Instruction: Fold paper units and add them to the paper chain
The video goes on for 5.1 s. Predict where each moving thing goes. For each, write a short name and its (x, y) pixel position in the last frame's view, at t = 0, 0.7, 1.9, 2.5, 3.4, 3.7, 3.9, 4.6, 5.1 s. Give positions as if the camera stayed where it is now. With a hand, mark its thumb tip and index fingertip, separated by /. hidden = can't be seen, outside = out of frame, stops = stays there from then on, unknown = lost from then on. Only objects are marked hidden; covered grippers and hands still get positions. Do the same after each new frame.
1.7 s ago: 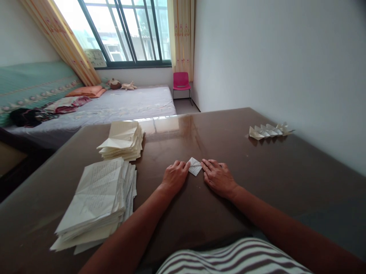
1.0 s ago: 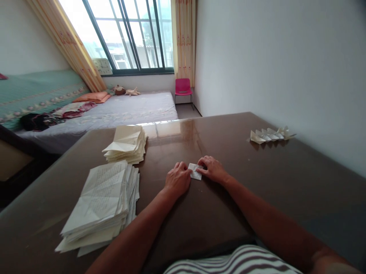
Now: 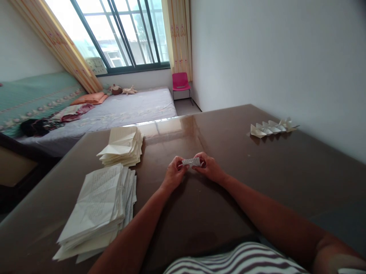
small folded white paper: (192, 162) (194, 167) (195, 165) (197, 167) (193, 166) (193, 167) (194, 168) (197, 165) (205, 189)
left hand: (188, 166)/(186, 163) (189, 169)/(193, 167) (193, 174)/(198, 169) (193, 175)/(197, 169) (181, 169)/(188, 162) (183, 169)/(189, 162) (184, 169)/(190, 160) (195, 172)/(195, 159) (205, 193)/(208, 174)
right hand: (193, 168)/(195, 161) (201, 169)/(199, 169) (200, 168)/(199, 169) (207, 173)/(201, 170) (195, 172)/(194, 163) (196, 170)/(194, 161) (195, 173)/(192, 161) (199, 159)/(197, 156) (200, 158)/(197, 155)

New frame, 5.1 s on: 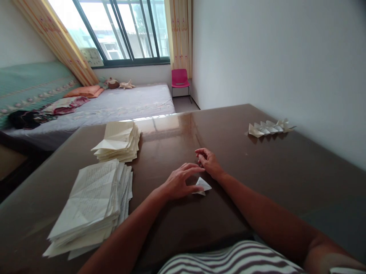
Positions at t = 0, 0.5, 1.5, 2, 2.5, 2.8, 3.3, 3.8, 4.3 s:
small folded white paper: (202, 186) (192, 165) (191, 165) (190, 165) (188, 164) (189, 160) (190, 166) stops
left hand: (203, 190)/(206, 171) (188, 165)/(190, 163) (188, 163)/(188, 161) (190, 161)/(189, 160) (187, 159)/(186, 162) (192, 165)/(190, 163) (190, 163)/(193, 156) (195, 170)/(194, 155) (195, 171)/(193, 155)
right hand: (198, 155)/(195, 152) (198, 154)/(193, 157) (190, 170)/(188, 163) (190, 164)/(191, 165) (192, 164)/(192, 167) (195, 162)/(195, 164) (193, 164)/(189, 164) (192, 166)/(189, 163) (191, 167)/(190, 163)

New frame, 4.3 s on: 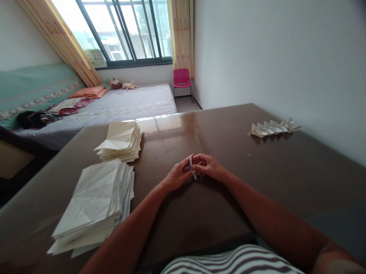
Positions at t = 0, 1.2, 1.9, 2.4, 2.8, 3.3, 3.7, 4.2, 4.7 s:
left hand: (196, 172)/(194, 155) (195, 170)/(195, 154) (189, 166)/(190, 164) (187, 164)/(192, 163) (190, 166)/(193, 164) (192, 162)/(191, 163) (196, 165)/(194, 165) (194, 164)/(193, 162) (193, 166)/(190, 155)
right hand: (192, 167)/(191, 163) (194, 166)/(192, 161) (195, 165)/(196, 162) (198, 162)/(195, 161) (195, 161)/(197, 161) (194, 162)/(194, 158) (195, 158)/(195, 160) (193, 162)/(194, 163) (195, 161)/(195, 159)

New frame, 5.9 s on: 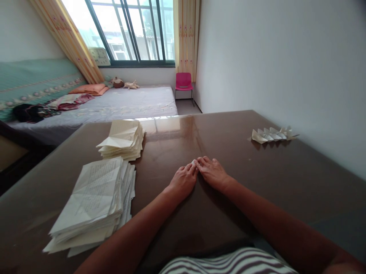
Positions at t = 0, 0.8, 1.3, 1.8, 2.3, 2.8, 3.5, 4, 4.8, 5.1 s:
left hand: (195, 176)/(199, 169) (193, 175)/(197, 171) (193, 174)/(200, 168) (193, 173)/(199, 171) (193, 166)/(196, 163) (193, 166)/(195, 166) (192, 165)/(193, 166) (185, 160)/(184, 162) (187, 161)/(188, 163) (187, 161)/(188, 162)
right hand: (201, 168)/(195, 162) (205, 168)/(200, 171) (203, 166)/(199, 166) (200, 172)/(198, 158) (199, 165)/(197, 165) (198, 165)/(196, 164) (199, 164)/(197, 164) (204, 157)/(203, 158) (200, 173)/(200, 148) (202, 166)/(202, 159)

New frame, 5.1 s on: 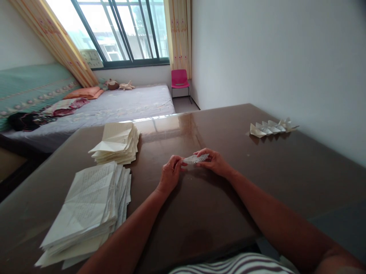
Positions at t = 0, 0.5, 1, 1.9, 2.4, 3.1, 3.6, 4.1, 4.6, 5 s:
small folded white paper: (194, 160) (192, 160) (192, 162) (192, 162) (193, 168) (193, 168) (193, 169) (193, 168) (193, 170) (194, 171)
left hand: (183, 161)/(184, 162) (187, 163)/(184, 158) (192, 167)/(191, 167) (189, 164)/(189, 166) (192, 169)/(192, 169) (189, 168)/(190, 170) (193, 177)/(192, 166) (189, 170)/(189, 165) (188, 169)/(192, 166) (191, 168)/(193, 169)
right hand: (198, 166)/(198, 158) (197, 161)/(201, 155) (194, 166)/(196, 162) (198, 163)/(199, 161) (195, 169)/(194, 169) (199, 166)/(197, 167) (198, 169)/(196, 163) (197, 171)/(192, 167) (196, 167)/(195, 166) (195, 171)/(195, 171)

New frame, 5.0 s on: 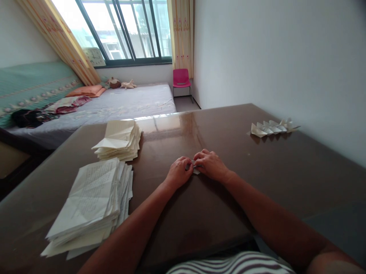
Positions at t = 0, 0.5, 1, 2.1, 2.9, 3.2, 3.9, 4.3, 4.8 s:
small folded white paper: (195, 168) (196, 161) (196, 160) (246, 122) (249, 131) stops
left hand: (192, 165)/(194, 166) (178, 154)/(182, 154) (177, 155)/(182, 155) (181, 157)/(182, 155) (182, 158)/(183, 156) (182, 159)/(184, 157) (173, 167)/(173, 166) (118, 176)/(89, 164) (117, 179)/(95, 171)
right hand: (196, 168)/(196, 169) (197, 163)/(196, 161) (198, 161)/(198, 157) (247, 123)/(248, 123) (255, 120)/(259, 122) (212, 150)/(210, 148) (193, 162)/(187, 154) stops

